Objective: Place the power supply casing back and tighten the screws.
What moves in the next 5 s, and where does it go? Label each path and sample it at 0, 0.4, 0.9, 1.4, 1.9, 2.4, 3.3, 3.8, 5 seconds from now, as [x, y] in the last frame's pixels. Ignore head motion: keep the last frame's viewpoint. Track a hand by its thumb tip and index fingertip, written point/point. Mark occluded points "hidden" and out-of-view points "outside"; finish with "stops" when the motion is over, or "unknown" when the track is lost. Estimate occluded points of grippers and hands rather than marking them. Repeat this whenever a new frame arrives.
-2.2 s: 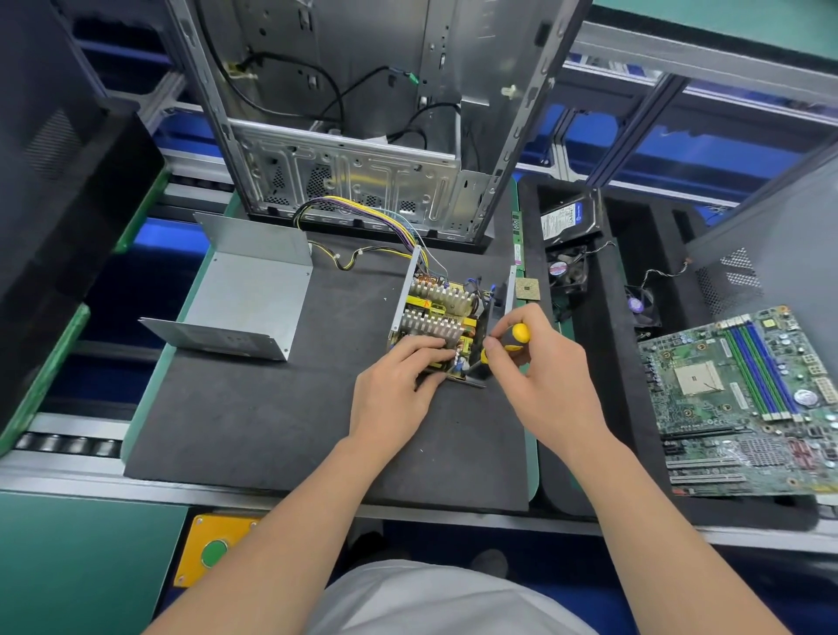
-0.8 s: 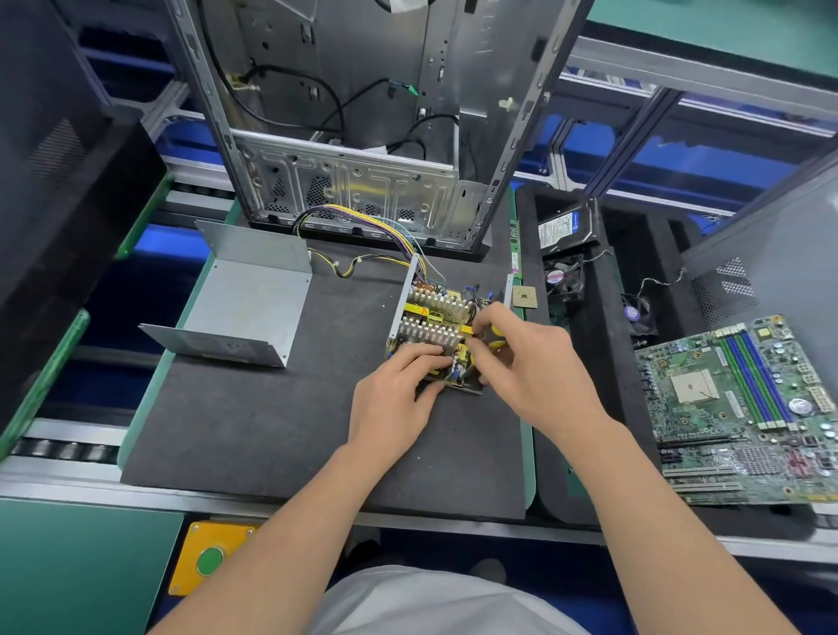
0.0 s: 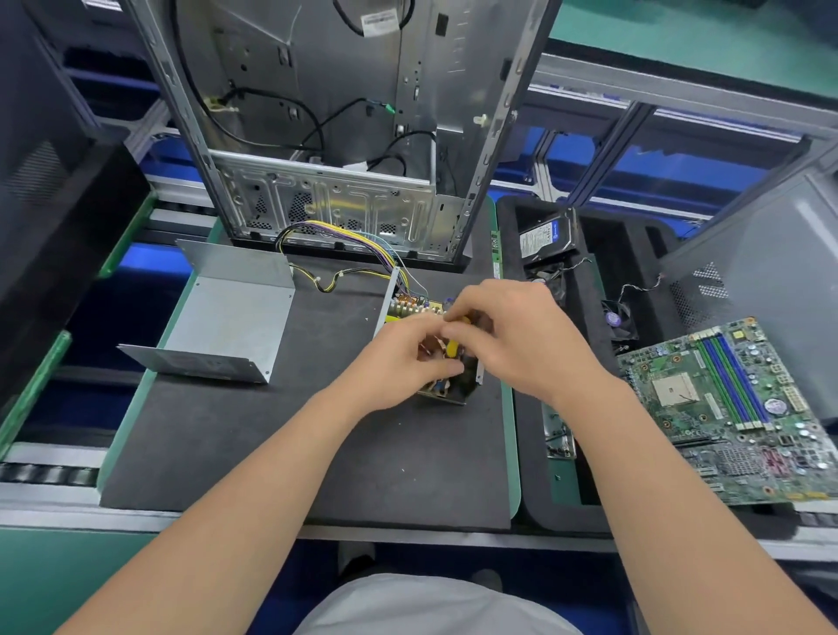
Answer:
yellow and gray screwdriver: [453, 346] [469, 339] [465, 334] [478, 335] [470, 353] [470, 335] [462, 346] [461, 347] [471, 334]
left hand: [461, 369]/[461, 350] [459, 363]/[467, 349] [462, 365]/[465, 343] [421, 395]/[432, 389] [418, 412]/[431, 399] [414, 408]/[428, 394] [415, 407]/[434, 389] [416, 401]/[430, 390] [461, 372]/[463, 355]
right hand: [448, 331]/[453, 327] [461, 343]/[459, 336] [449, 346]/[459, 329] [478, 340]/[474, 326] [477, 360]/[464, 345] [460, 346]/[460, 333] [453, 361]/[453, 345] [443, 351]/[465, 342] [443, 338]/[457, 340]

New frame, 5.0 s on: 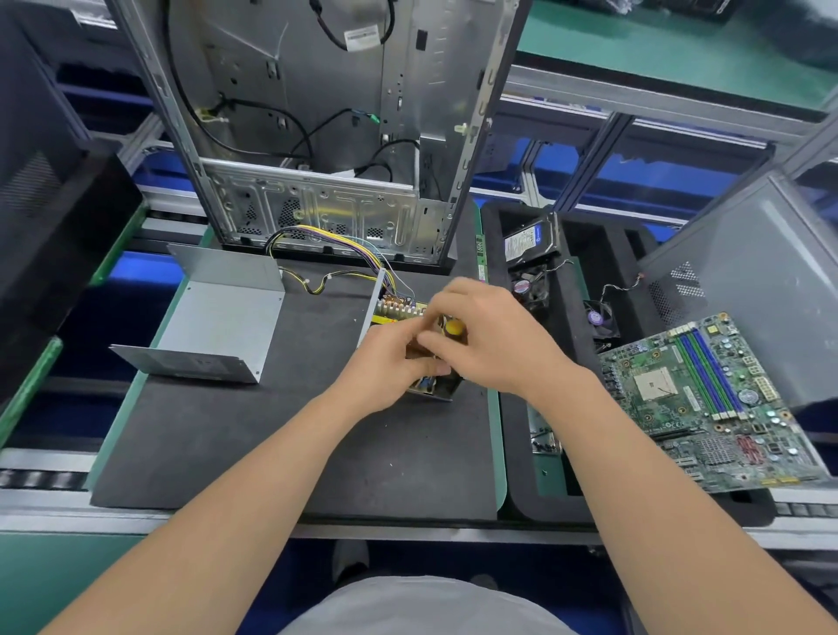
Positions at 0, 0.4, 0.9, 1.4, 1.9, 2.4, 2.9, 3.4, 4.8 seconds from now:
yellow and gray screwdriver: [453, 329] [453, 335] [455, 332] [454, 337] [446, 330] [498, 298] [546, 301] [476, 353] [588, 328]
open power supply unit with wires: [409, 338] [409, 337] [411, 336] [410, 335] [408, 335] [406, 335] [401, 348] [369, 361] [350, 342]
left hand: [445, 367]/[446, 350] [451, 370]/[460, 344] [449, 368]/[456, 347] [449, 368]/[450, 350] [450, 367]/[444, 361] [483, 352]/[463, 325] [401, 397]/[422, 380] [371, 326]/[387, 312] [525, 379]/[533, 379]
right hand: [426, 333]/[439, 335] [427, 322]/[467, 328] [424, 324]/[477, 337] [420, 327]/[467, 336] [420, 338]/[439, 323] [496, 270]/[506, 275] [553, 253]/[540, 262] [439, 307]/[451, 330] [594, 321]/[584, 328]

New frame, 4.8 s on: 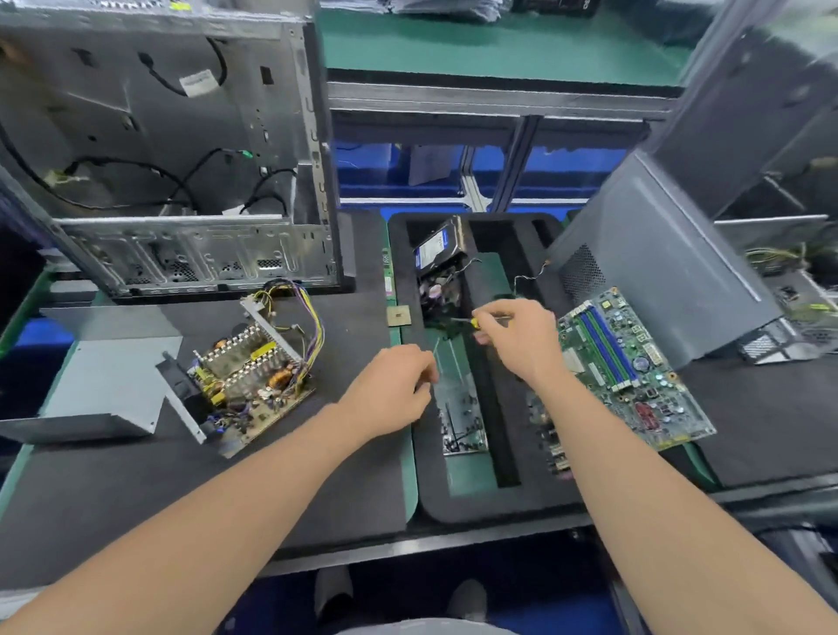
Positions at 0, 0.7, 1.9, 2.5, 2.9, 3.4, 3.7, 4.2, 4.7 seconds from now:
yellow and gray screwdriver: [477, 323] [510, 362] [463, 310] [392, 303] [368, 322] [358, 349] [357, 354] [350, 360] [324, 352]
left hand: [422, 384]/[431, 383] [457, 400]/[464, 405] [406, 311]/[417, 315] [318, 343]/[318, 335] [315, 367]/[317, 354] [318, 403]/[318, 388] [319, 407]/[321, 394] [312, 407]/[315, 395] [247, 461]/[261, 452]
right hand: [481, 316]/[473, 324] [515, 392]/[494, 374] [469, 314]/[467, 306] [395, 288]/[388, 299] [367, 308]/[364, 321] [354, 333]/[354, 349] [354, 340]/[352, 354] [343, 345]/[348, 359] [321, 335]/[325, 348]

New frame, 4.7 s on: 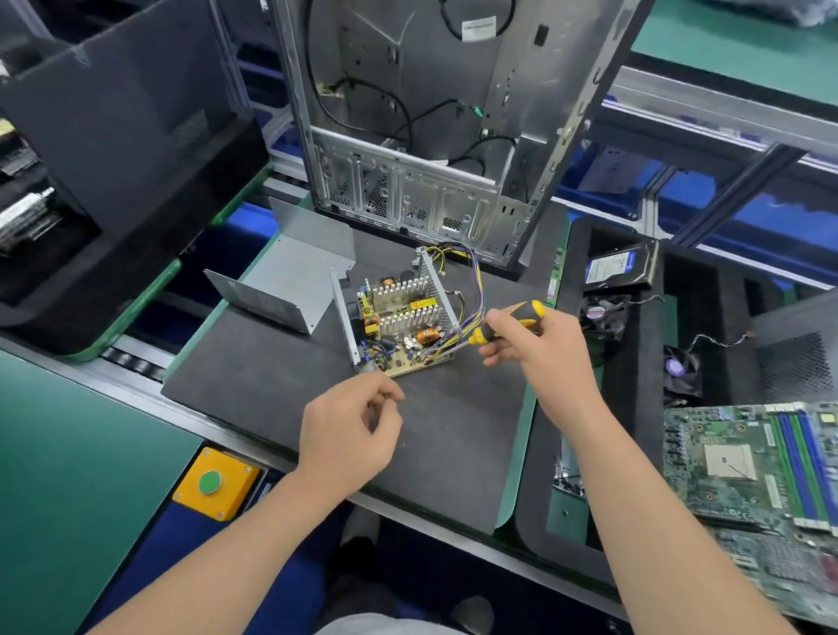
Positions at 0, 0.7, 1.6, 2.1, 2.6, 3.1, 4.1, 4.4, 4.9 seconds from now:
yellow and gray screwdriver: [487, 331] [450, 333] [405, 323] [387, 318] [391, 324] [390, 305] [385, 318] [398, 310] [384, 318]
open power supply unit with wires: [398, 317] [399, 320] [387, 322] stops
left hand: [387, 400]/[401, 398] [387, 365]/[419, 269] [387, 346]/[415, 266] [387, 345]/[415, 274] [383, 355]/[394, 328] [392, 347]/[377, 336] [391, 353]/[376, 336] [387, 352]/[382, 333] [390, 364]/[381, 338]
right hand: [493, 315]/[489, 328] [444, 322]/[442, 336] [387, 332]/[394, 323] [364, 317]/[383, 310] [351, 309]/[401, 305] [376, 319]/[384, 311] [349, 312]/[408, 319] [368, 307]/[414, 315] [347, 318]/[402, 322]

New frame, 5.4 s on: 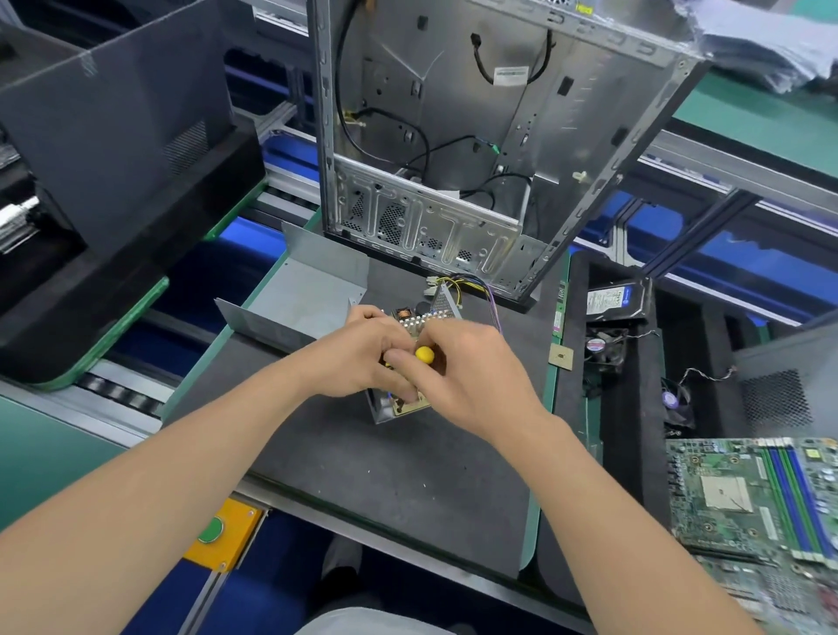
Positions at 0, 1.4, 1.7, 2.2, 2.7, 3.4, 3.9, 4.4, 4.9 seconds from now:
yellow and gray screwdriver: [423, 357] [441, 364] [550, 354] [661, 447] [652, 437] stops
left hand: [421, 394]/[404, 376] [419, 400]/[423, 386] [456, 323]/[486, 320] [586, 465]/[596, 470] [578, 477]/[566, 471] [578, 481]/[562, 476] [577, 475]/[591, 481] stops
right hand: [395, 357]/[425, 359] [434, 371]/[426, 365] [560, 360]/[573, 361] [681, 463]/[660, 455] [655, 478]/[649, 452] [658, 485]/[641, 451] [661, 484]/[642, 454] stops

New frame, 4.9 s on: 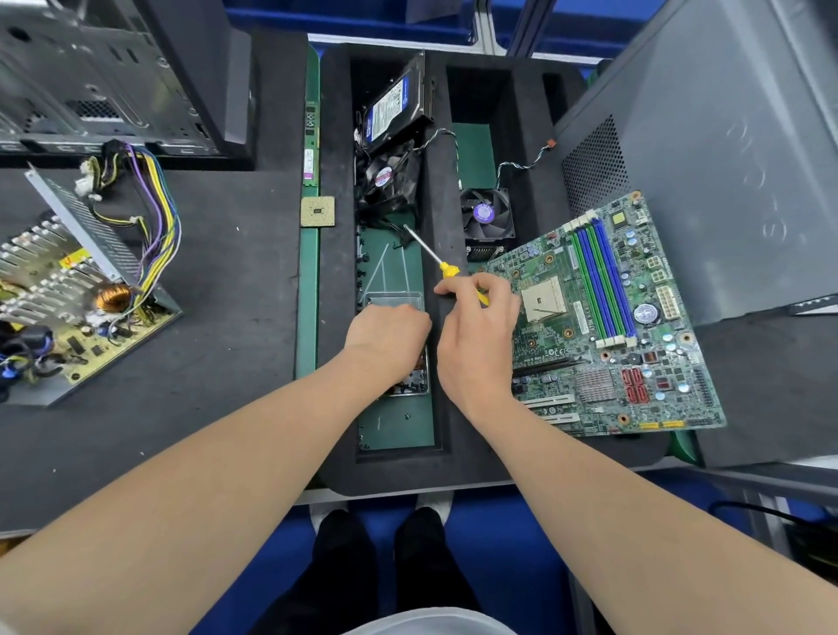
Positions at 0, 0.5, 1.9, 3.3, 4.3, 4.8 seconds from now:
yellow and gray screwdriver: [450, 271] [451, 269] [227, 279] [227, 287] [239, 282] [266, 267]
small dark screw: hidden hidden [157, 308] [135, 307] [148, 310] [175, 301]
left hand: [389, 339]/[406, 336] [417, 320]/[422, 313] [141, 320]/[162, 315] [101, 311]/[145, 307] [106, 326]/[141, 321] [165, 319]/outside
right hand: [464, 312]/[442, 293] [466, 316]/[444, 290] [248, 240]/[225, 274] [244, 279]/[234, 277] [256, 267]/[246, 274] [278, 247]/[276, 256]

